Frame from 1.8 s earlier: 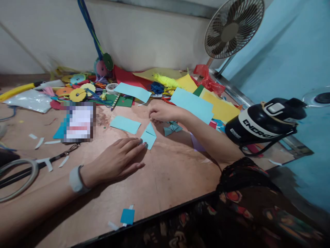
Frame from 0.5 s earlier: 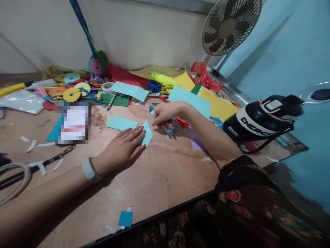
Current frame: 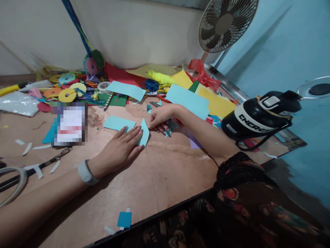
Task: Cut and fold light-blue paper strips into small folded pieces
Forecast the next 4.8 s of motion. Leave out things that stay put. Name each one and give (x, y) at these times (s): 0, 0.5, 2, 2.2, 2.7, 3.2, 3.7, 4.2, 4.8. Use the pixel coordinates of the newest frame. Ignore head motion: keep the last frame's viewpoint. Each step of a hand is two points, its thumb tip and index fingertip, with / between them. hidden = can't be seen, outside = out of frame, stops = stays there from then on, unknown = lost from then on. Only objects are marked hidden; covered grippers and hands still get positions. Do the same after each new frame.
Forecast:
small light-blue folded paper: (144, 133) (144, 134) (131, 142) (131, 144) stops
left hand: (143, 148)/(144, 133) (143, 148)/(144, 133) (121, 147)/(120, 145) (121, 152)/(124, 146) (121, 155)/(126, 149) (120, 156)/(125, 149) (120, 157)/(128, 149) stops
right hand: (146, 131)/(158, 132) (144, 134)/(149, 133) (132, 138)/(136, 137) (132, 138)/(134, 137) (137, 144)/(134, 145) (136, 149)/(134, 149) (136, 152)/(133, 150) (142, 155)/(131, 143) (142, 161)/(132, 143)

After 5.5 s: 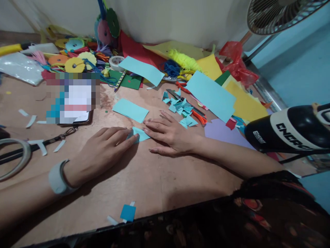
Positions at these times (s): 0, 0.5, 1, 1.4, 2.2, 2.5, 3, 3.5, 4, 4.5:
right hand: (152, 152)/(143, 132) (152, 150)/(143, 132) (152, 146)/(143, 132) (153, 144)/(143, 132) (153, 155)/(142, 134) (151, 156)/(140, 132) (145, 152)/(136, 131) (164, 153)/(154, 139) (147, 136)/(143, 128) (146, 136)/(149, 139)

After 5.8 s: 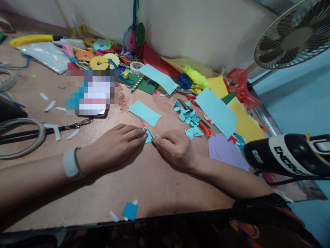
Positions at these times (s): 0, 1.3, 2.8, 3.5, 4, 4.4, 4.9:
right hand: (155, 141)/(157, 145) (152, 147)/(151, 148) (147, 152)/(146, 137) (147, 149)/(146, 133) (154, 149)/(157, 145) (153, 149)/(153, 145) (158, 137)/(153, 135)

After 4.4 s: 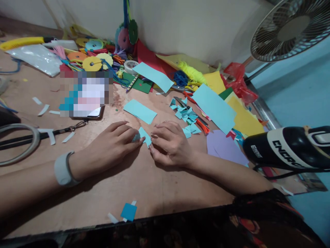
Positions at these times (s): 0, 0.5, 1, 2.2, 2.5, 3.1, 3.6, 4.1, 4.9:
small light-blue folded paper: (144, 136) (148, 139) (147, 137) (151, 139) stops
left hand: (136, 146)/(144, 142) (135, 146)/(147, 140) (133, 146)/(146, 140) (142, 167)/(149, 150) (142, 171)/(149, 151) (144, 171)/(154, 153) (142, 171)/(154, 155) (142, 172)/(154, 152) (147, 171)/(158, 145)
right hand: (150, 149)/(150, 145) (154, 137)/(149, 134) (156, 147)/(149, 145) (160, 141)/(157, 141) (154, 137)/(157, 136) (148, 131)/(154, 134) (148, 131)/(154, 134) (148, 131)/(154, 134) (147, 130)/(155, 131)

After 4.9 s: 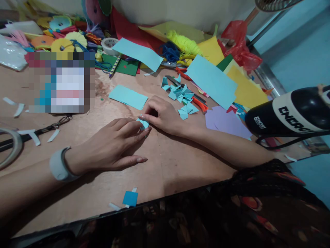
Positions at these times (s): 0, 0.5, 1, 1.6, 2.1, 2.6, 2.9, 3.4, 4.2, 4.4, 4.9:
left hand: (143, 159)/(151, 131) (143, 159)/(151, 133) (142, 158)/(149, 134) (142, 157)/(151, 136) (142, 157)/(151, 136) (142, 157)/(152, 136) (142, 157)/(152, 137) (143, 156)/(153, 133) (149, 154)/(154, 133) (148, 156)/(153, 134) (146, 165)/(148, 146)
right hand: (137, 116)/(147, 117) (136, 116)/(147, 117) (138, 114)/(147, 117) (137, 115)/(146, 114) (138, 114)/(145, 114) (149, 122)/(148, 117) (152, 117)/(148, 115) stops

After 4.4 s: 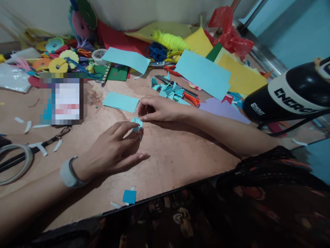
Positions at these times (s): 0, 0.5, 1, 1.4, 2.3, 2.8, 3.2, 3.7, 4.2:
small light-blue folded paper: (137, 124) (136, 125) (135, 128) (135, 127) (129, 131) (132, 133) (130, 131) stops
left hand: (143, 156)/(145, 135) (141, 164)/(142, 146) (139, 168)/(141, 154) (137, 160)/(139, 153) (119, 132)/(129, 125) (124, 142)/(134, 139) (124, 144)/(133, 141) stops
right hand: (142, 120)/(140, 117) (142, 120)/(140, 117) (137, 126)/(137, 116) (137, 130)/(140, 121) (137, 131)/(134, 134) (139, 136)/(138, 136) (135, 136)/(137, 136) (132, 132)/(137, 132) (130, 130)/(136, 129)

